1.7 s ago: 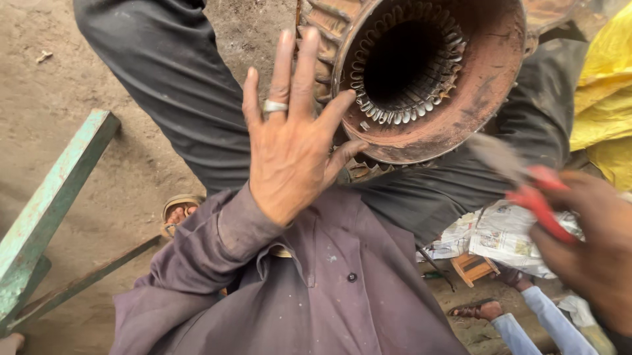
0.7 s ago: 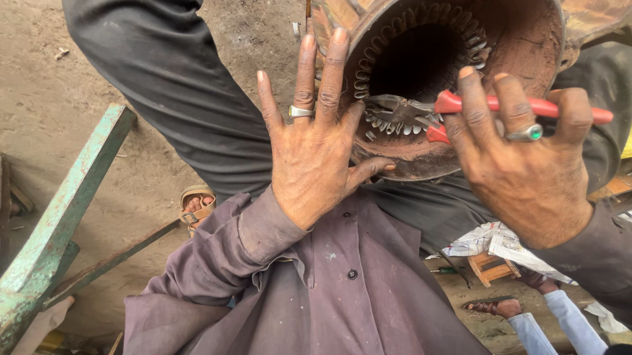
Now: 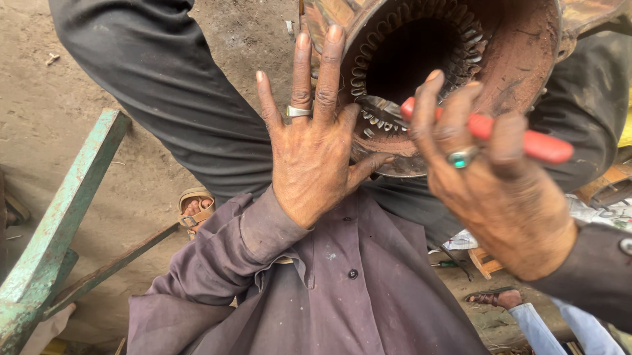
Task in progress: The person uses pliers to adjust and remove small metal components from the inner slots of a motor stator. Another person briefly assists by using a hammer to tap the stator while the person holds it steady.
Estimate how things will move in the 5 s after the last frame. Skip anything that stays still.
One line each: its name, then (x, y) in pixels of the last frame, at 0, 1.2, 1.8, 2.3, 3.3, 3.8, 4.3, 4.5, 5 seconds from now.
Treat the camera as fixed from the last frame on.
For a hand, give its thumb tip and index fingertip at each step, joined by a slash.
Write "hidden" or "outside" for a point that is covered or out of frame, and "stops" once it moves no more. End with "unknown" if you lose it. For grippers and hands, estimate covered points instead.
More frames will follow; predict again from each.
red-handled pliers: (420, 116) (459, 215) (416, 249) (443, 219) (419, 164) (402, 156) (400, 134) (403, 134) (443, 204)
left hand: (387, 159)/(351, 116) (284, 188)/(242, 102) (373, 243)/(384, 209) (300, 115)/(293, 74) (345, 121)/(368, 91) (334, 157)/(342, 126) (455, 174)/(502, 152) (457, 177)/(494, 146) (461, 203)/(483, 171)
right hand: (468, 118)/(451, 81) (474, 222)/(500, 200) (430, 286)/(427, 262) (447, 255)/(435, 224) (443, 204)/(432, 162) (418, 187)/(422, 166) (434, 195)/(456, 176) (429, 193)/(456, 178) (447, 230)/(500, 205)

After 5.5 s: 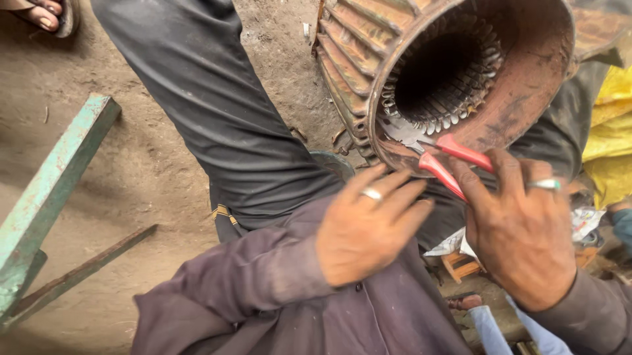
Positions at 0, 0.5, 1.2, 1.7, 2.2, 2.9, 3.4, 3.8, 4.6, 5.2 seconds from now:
red-handled pliers: (434, 154) (448, 162) (435, 166) (438, 163) (440, 153) (408, 165) (413, 172) (408, 170) (415, 181) (408, 158)
left hand: (409, 221)/(425, 186) (421, 230)/(433, 159) (442, 253)/(441, 175) (440, 254)/(447, 173) (436, 241)/(449, 187) (412, 209)/(404, 185) (431, 241)/(407, 201) (425, 234)/(408, 183) (443, 216)/(451, 190) (441, 222)/(450, 191)
right hand: (476, 203)/(463, 165) (476, 228)/(477, 176) (467, 235)/(489, 200) (468, 233)/(492, 211) (440, 242)/(475, 203) (454, 202)/(490, 159) (444, 197)/(449, 173) (440, 213)/(447, 170) (447, 206)/(480, 189) (427, 230)/(483, 179)

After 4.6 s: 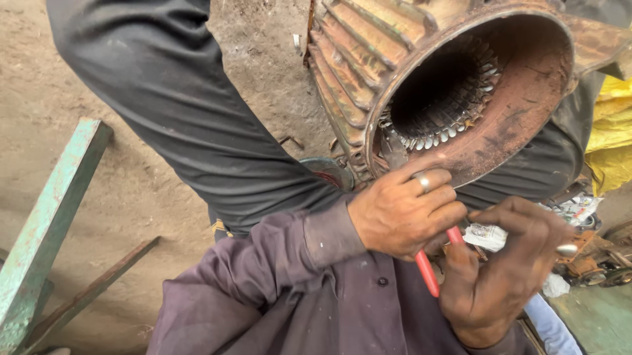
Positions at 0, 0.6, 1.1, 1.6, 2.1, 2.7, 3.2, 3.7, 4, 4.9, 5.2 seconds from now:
red-handled pliers: (415, 202) (407, 170) (410, 166) (414, 164) (434, 185) (485, 204) (526, 140) (521, 134) (512, 148) (521, 138) (515, 144)
left hand: (444, 235)/(451, 209) (443, 232)/(450, 202) (453, 229)/(478, 192) (453, 223)/(472, 196) (457, 223)/(484, 205) (518, 223)/(566, 199) (513, 223)/(531, 210) (533, 198)/(565, 185) (557, 176)/(601, 147) (595, 179)/outside (574, 173)/outside
right hand: (448, 235)/(480, 212) (429, 241)/(483, 192) (442, 241)/(486, 199) (434, 222)/(470, 206) (427, 236)/(469, 219) (560, 254)/(556, 220) outside/(621, 206) outside/(626, 177) outside/(620, 192) outside outside/(631, 207)

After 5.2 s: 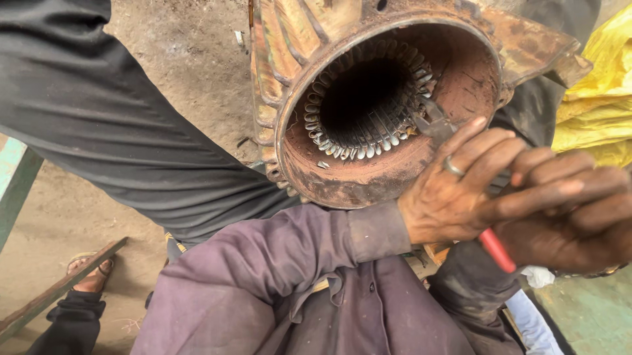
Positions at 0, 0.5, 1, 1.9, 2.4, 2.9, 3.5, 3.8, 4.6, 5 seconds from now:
red-handled pliers: (459, 153) (483, 147) (492, 146) (486, 142) (486, 154) (484, 156) (507, 151) (484, 162) (458, 178) (497, 153)
left hand: (513, 187)/(584, 188) (544, 206)/(573, 173) (562, 148)/(597, 108) (552, 162)/(611, 137) (551, 184)/(598, 167) (543, 160)/(609, 144) (581, 141)/(581, 128) (546, 168)/(548, 157) (515, 195)/(520, 186) (563, 156)/(559, 143)
right hand: (627, 222)/(574, 222) outside/(595, 237) outside/(604, 187) outside/(621, 156) outside/(630, 194) (630, 177)/(617, 151) outside/(628, 206) outside/(578, 244) (569, 251)/(575, 239) outside/(629, 213)

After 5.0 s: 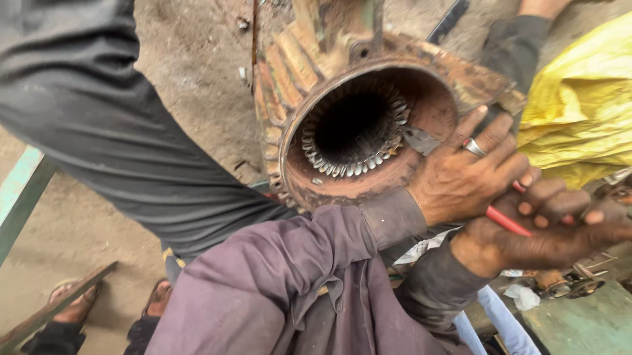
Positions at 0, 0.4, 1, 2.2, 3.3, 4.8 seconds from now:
red-handled pliers: (464, 173) (488, 171) (456, 157) (458, 186) (470, 176) (421, 215)
left hand: (513, 173)/(509, 163) (515, 153)/(510, 153) (523, 162)/(490, 160) (481, 203)/(502, 164) (518, 193)/(537, 159) (431, 211)/(461, 196)
right hand: (626, 238)/(573, 221) outside/(608, 209) outside/(582, 138) (502, 185)/(518, 181) (546, 161)/(557, 153) (447, 207)/(462, 191)

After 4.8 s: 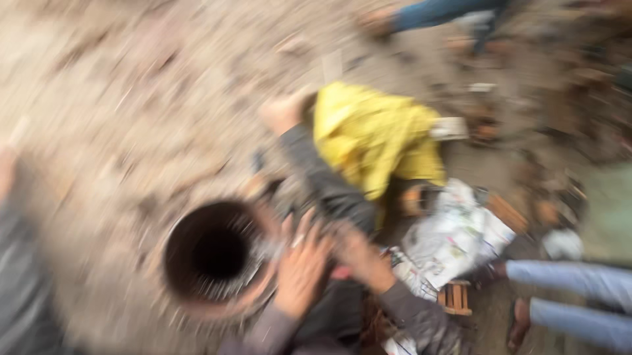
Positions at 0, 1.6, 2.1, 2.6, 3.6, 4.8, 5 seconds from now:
rusty finned motor stator: (223, 254) (223, 254) (223, 254) (223, 254) (233, 243) (241, 233) (241, 234)
right hand: (322, 242)/(321, 226) outside outside outside (309, 184)/(294, 172) (359, 170)/(341, 166) (338, 189)/(324, 191)

